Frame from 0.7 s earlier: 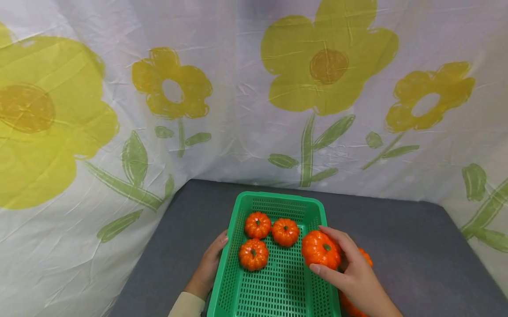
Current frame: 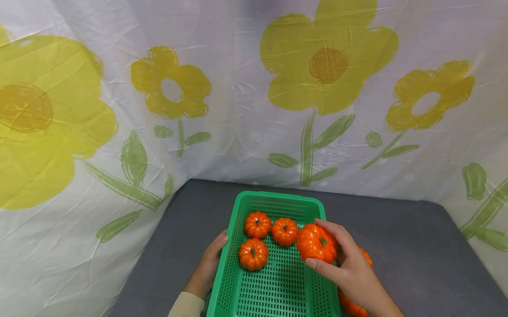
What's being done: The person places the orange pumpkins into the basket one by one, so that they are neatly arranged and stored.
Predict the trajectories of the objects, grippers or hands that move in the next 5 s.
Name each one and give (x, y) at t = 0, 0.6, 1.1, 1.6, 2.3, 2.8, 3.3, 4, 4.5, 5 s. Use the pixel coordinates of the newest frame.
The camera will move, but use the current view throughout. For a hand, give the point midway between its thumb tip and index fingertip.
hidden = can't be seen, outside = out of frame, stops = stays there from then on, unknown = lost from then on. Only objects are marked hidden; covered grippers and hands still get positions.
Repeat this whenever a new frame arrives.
small orange pumpkin: (316, 244) (303, 238) (286, 235) (275, 233) (267, 235) (272, 240) (275, 250) (280, 261) (281, 257) (282, 256)
right hand: (305, 238) (292, 233) (275, 230) (265, 227) (258, 230) (262, 237) (265, 247) (270, 260) (273, 256) (272, 251)

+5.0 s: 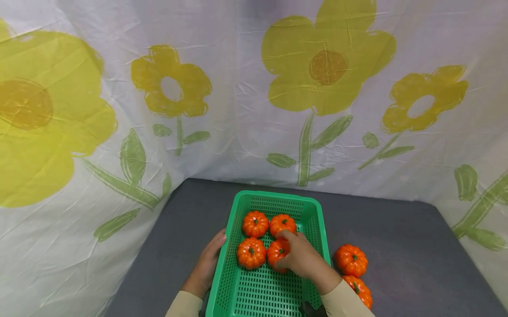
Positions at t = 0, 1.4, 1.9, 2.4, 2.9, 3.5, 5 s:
right hand: (271, 250) (282, 223) (292, 221) (306, 220) (318, 217) (336, 221) (348, 249)

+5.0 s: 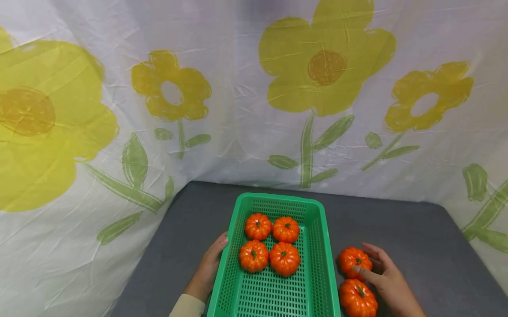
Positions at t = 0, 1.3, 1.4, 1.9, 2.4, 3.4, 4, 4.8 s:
small orange pumpkin: (355, 263) (359, 263) (360, 263) (361, 263) (363, 262) (362, 258) (357, 255) (346, 254)

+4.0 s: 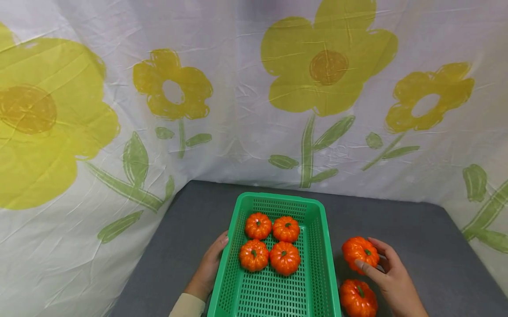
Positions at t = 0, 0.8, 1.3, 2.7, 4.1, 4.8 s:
small orange pumpkin: (360, 254) (350, 253) (348, 251) (320, 258) (286, 289) (276, 285)
right hand: (357, 247) (347, 245) (344, 243) (315, 251) (280, 281) (269, 281)

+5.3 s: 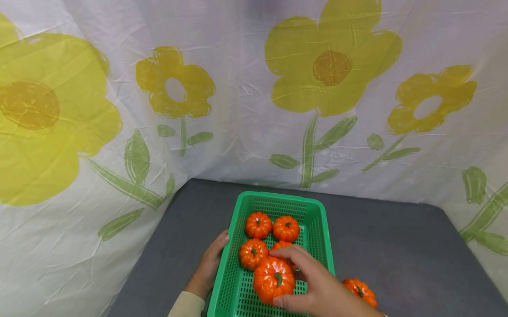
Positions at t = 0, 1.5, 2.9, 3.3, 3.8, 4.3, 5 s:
small orange pumpkin: (274, 280) (244, 288) (246, 298) stops
right hand: (267, 275) (238, 282) (244, 296) (243, 293) (242, 283) (244, 273) (255, 253)

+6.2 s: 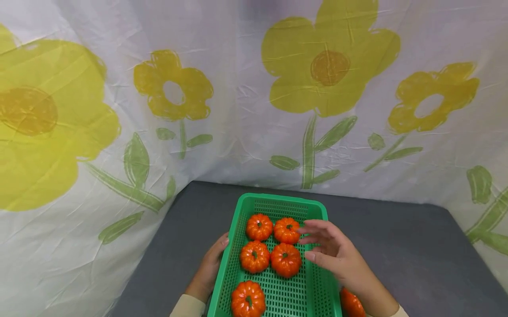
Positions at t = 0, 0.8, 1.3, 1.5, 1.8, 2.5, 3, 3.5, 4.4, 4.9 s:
small orange pumpkin: (352, 303) (352, 303) (352, 303) (352, 303) (352, 303) (360, 301) (360, 296) (361, 282) (356, 266) (344, 266)
right hand: (301, 236) (335, 245) (352, 259) (354, 265) (349, 277) (345, 289) (347, 286) (349, 272) (348, 259) (336, 258)

